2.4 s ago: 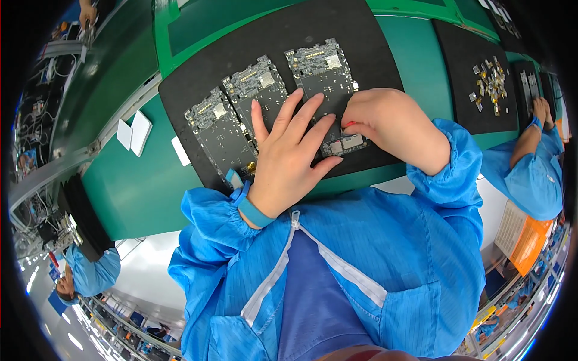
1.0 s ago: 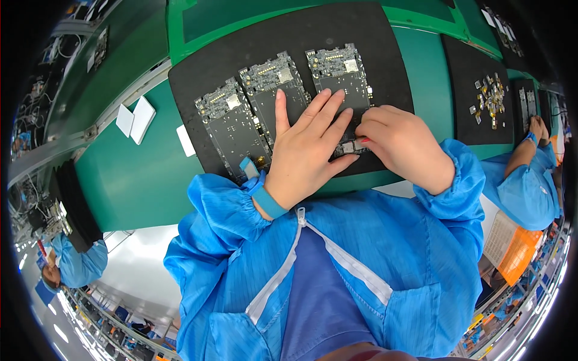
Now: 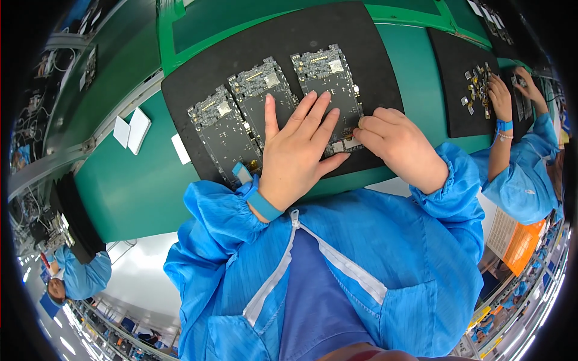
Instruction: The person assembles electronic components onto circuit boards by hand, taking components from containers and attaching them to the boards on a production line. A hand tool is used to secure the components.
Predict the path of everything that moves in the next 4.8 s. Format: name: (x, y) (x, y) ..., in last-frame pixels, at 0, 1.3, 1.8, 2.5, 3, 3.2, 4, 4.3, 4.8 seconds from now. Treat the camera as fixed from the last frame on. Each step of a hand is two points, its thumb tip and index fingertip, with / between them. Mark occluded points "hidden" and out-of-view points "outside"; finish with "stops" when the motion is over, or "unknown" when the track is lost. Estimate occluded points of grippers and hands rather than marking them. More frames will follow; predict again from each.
small red hand tool: hidden (463, 97) (297, 131) (300, 131) (295, 148) (298, 150) (308, 140) (312, 137) (431, 111)
small component with gold flex cable: hidden (438, 97) (287, 145) (290, 146) (290, 148) (290, 149) (290, 153) (293, 138) (293, 138)
left hand: (339, 155)/(335, 113) (295, 162)/(286, 131) (287, 177)/(270, 138) unknown
right hand: (370, 146)/(367, 139) (442, 92)/(445, 84) (291, 139)/(292, 132) (296, 141)/(297, 135) (303, 148)/(303, 143) (305, 151)/(300, 142) (322, 158)/(315, 151) (328, 145)/(317, 134) (465, 101)/(468, 99)

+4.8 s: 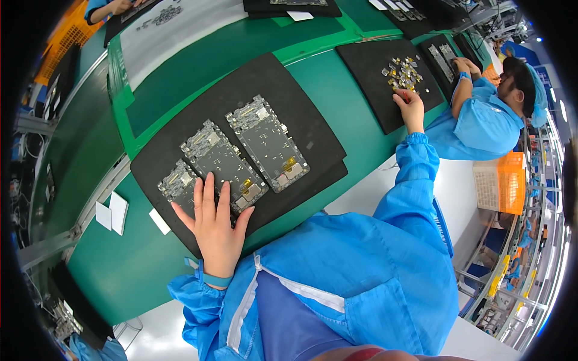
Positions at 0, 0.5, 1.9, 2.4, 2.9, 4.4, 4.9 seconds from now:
small red hand tool: (362, 118) (405, 94) (218, 209) (216, 212) (222, 218) (230, 217) (219, 205)
left hand: (247, 210)/(226, 184) (221, 225)/(204, 207) unknown
right hand: (394, 94)/(396, 91) (395, 92)/(402, 99) (220, 221)/(219, 210) (220, 225)/(218, 214) (228, 217)/(228, 213) (244, 217)/(230, 214) (221, 207)/(215, 203)

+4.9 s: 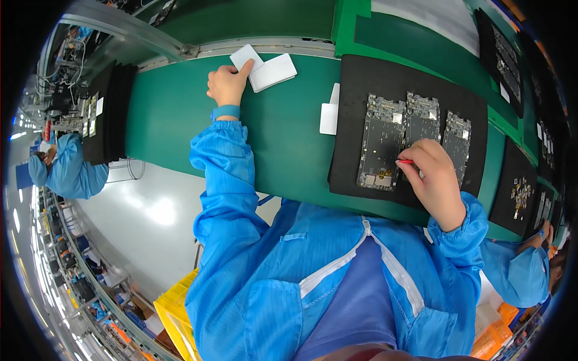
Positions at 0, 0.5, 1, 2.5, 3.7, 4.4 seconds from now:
small red hand tool: (406, 162) (411, 146) (388, 111) (387, 106) (442, 110) (450, 113)
dark circuit board: (381, 143) (381, 143) (382, 144) (393, 141) stops
dark circuit board: (422, 131) (422, 131) (422, 131) (422, 131) (432, 142) (433, 137)
white card: (246, 59) (293, 110) (336, 136) (356, 135) stops
white card: (273, 72) (273, 72) (273, 72) (273, 72) (404, 123) (412, 123)
white card: hidden hidden hidden hidden (286, 71) (267, 73)
left hand: (254, 64)/(229, 71) (274, 119)/(273, 114) (318, 138)/(317, 112) (271, 71)/(241, 63) (379, 125)/(373, 99) (267, 79)/(241, 70)
right hand: (404, 164)/(406, 157) (406, 147)/(409, 141) (383, 128)/(381, 93) (382, 123)/(383, 95) (429, 119)/(432, 98) (439, 125)/(450, 98)

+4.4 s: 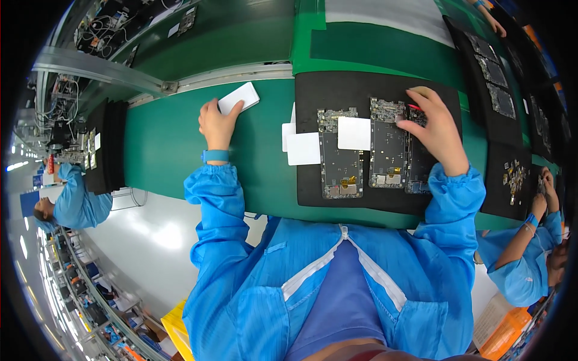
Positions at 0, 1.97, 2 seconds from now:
small red hand tool: (415, 107) (447, 121) (448, 121)
dark circuit board: (418, 153) (441, 156) (440, 155)
white card: (238, 98) (410, 148) (409, 148)
left hand: (239, 103)/(216, 98) (404, 142)/(407, 132) (404, 143)/(407, 133)
right hand: (404, 123)/(411, 92) (428, 139)/(434, 108) (428, 139)/(433, 109)

